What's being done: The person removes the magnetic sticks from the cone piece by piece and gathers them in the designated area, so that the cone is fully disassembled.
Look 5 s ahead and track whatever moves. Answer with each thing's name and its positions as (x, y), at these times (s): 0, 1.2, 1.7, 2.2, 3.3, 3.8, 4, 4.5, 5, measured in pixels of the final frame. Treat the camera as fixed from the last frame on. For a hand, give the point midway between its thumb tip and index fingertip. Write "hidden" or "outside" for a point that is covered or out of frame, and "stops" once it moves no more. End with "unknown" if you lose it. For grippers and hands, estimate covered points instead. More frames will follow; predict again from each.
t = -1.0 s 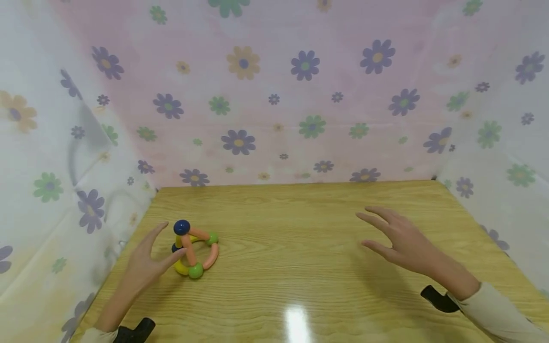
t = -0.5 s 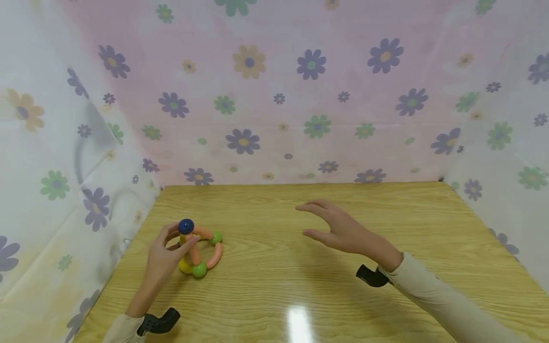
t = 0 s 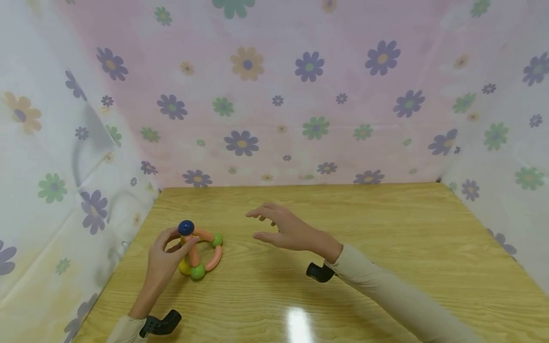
dark blue magnetic ball: (186, 228) (186, 229) (185, 230) (185, 231) (185, 233) (185, 232) (185, 233) (184, 228) (196, 222)
right hand: (254, 227) (186, 232) (186, 232) (185, 233) (188, 239) (185, 237) (185, 236) (183, 231) (196, 225)

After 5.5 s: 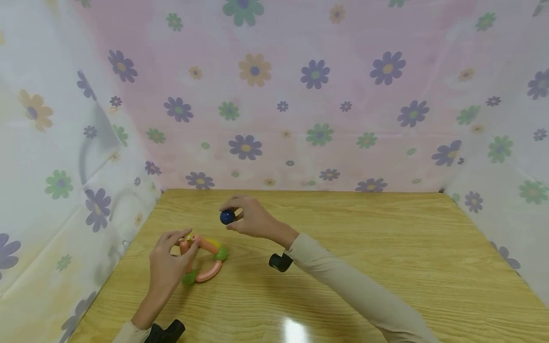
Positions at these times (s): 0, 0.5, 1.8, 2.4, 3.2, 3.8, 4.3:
dark blue magnetic ball: (227, 217) (250, 210) (265, 215) stops
left hand: (200, 238) (203, 239) (202, 240) (202, 239) (201, 239) (194, 241) (188, 250)
right hand: (225, 221) (250, 213) (266, 217) (267, 218) (270, 217) (264, 214) (220, 234)

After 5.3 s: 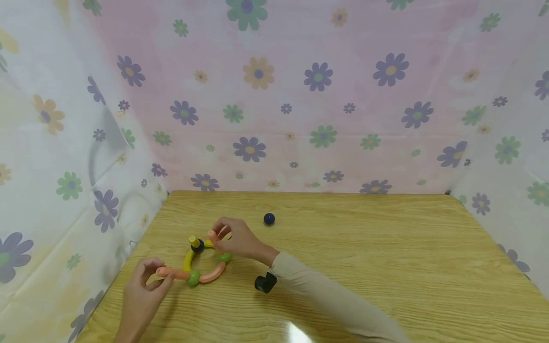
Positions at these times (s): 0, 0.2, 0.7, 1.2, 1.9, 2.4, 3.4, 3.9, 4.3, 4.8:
magnetic stick and ball structure with ring base: (206, 262) (205, 262) (204, 265) (204, 264) (205, 266) (202, 271) (203, 277) stops
straight yellow magnetic stick: (195, 242) (195, 242) (195, 244) (196, 243) (198, 244) (196, 249) (220, 242) (239, 252) (245, 260) (248, 262)
straight orange magnetic stick: (218, 243) (222, 243) (232, 247) (242, 258) (237, 285) (228, 303) (198, 324) (186, 325) (186, 322) (188, 318)
left hand: (173, 269) (168, 274) (175, 294) (174, 292) (200, 270) (214, 264) (219, 268) (226, 272) (229, 273) (233, 272)
right hand: (215, 240) (222, 239) (235, 245) (247, 260) (243, 293) (228, 295) (218, 245) (242, 252) (253, 262) (259, 265)

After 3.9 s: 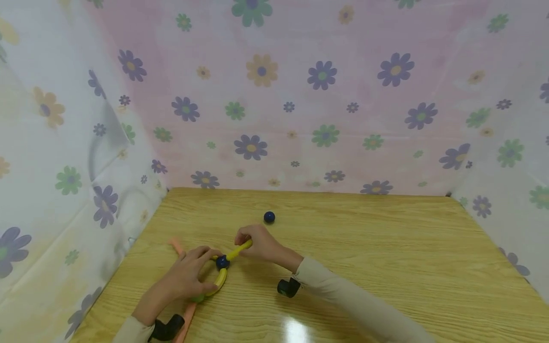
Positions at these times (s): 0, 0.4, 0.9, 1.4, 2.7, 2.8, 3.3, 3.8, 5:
straight yellow magnetic stick: (239, 251) (245, 259) (248, 261) (248, 264) (247, 270) (247, 270) (246, 273) (254, 277) (294, 231)
straight orange magnetic stick: (185, 324) (185, 320) (187, 317) (187, 317) (186, 312) (186, 312) (189, 309) (190, 306) (191, 316)
left hand: (226, 271) (229, 272) (233, 271) (233, 272) (235, 263) (235, 263) (236, 260) (237, 257) (233, 266)
right hand: (242, 251) (253, 261) (259, 264) (259, 269) (258, 277) (259, 277) (256, 280) (264, 282) (305, 235)

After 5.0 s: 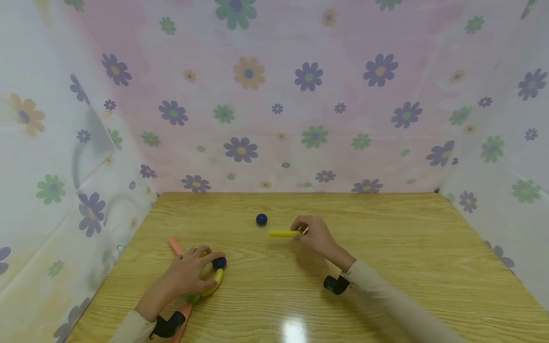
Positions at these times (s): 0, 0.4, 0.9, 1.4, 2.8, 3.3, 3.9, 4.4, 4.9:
straight yellow magnetic stick: (285, 232) (293, 224) (293, 221) stops
straight orange magnetic stick: (183, 322) (184, 321) (184, 321) (184, 321) (195, 326) (212, 326) (231, 322) (244, 305) (250, 288)
right hand: (297, 236) (304, 227) (305, 223) (306, 220) (306, 221) (292, 238) (270, 274) (250, 306) (254, 293)

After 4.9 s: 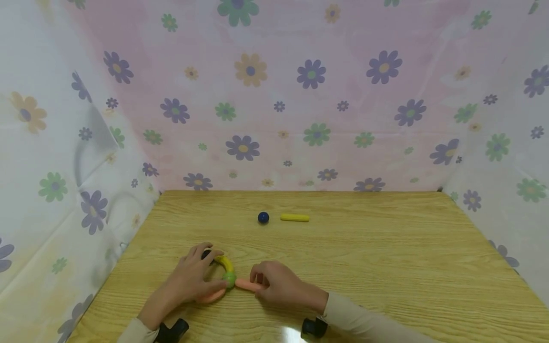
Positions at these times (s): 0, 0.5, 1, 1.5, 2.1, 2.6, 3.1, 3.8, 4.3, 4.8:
straight orange magnetic stick: (251, 287) (255, 271) (256, 267) (256, 270) (255, 273) (256, 276) (267, 271) (286, 251) (292, 237) (293, 230)
left hand: (232, 268) (237, 274) (240, 275) (242, 270) (244, 264) (244, 260) (240, 258) stops
right hand: (256, 292) (262, 273) (265, 270) (266, 274) (265, 280) (266, 284) (279, 275) (297, 253) (302, 238) (301, 231)

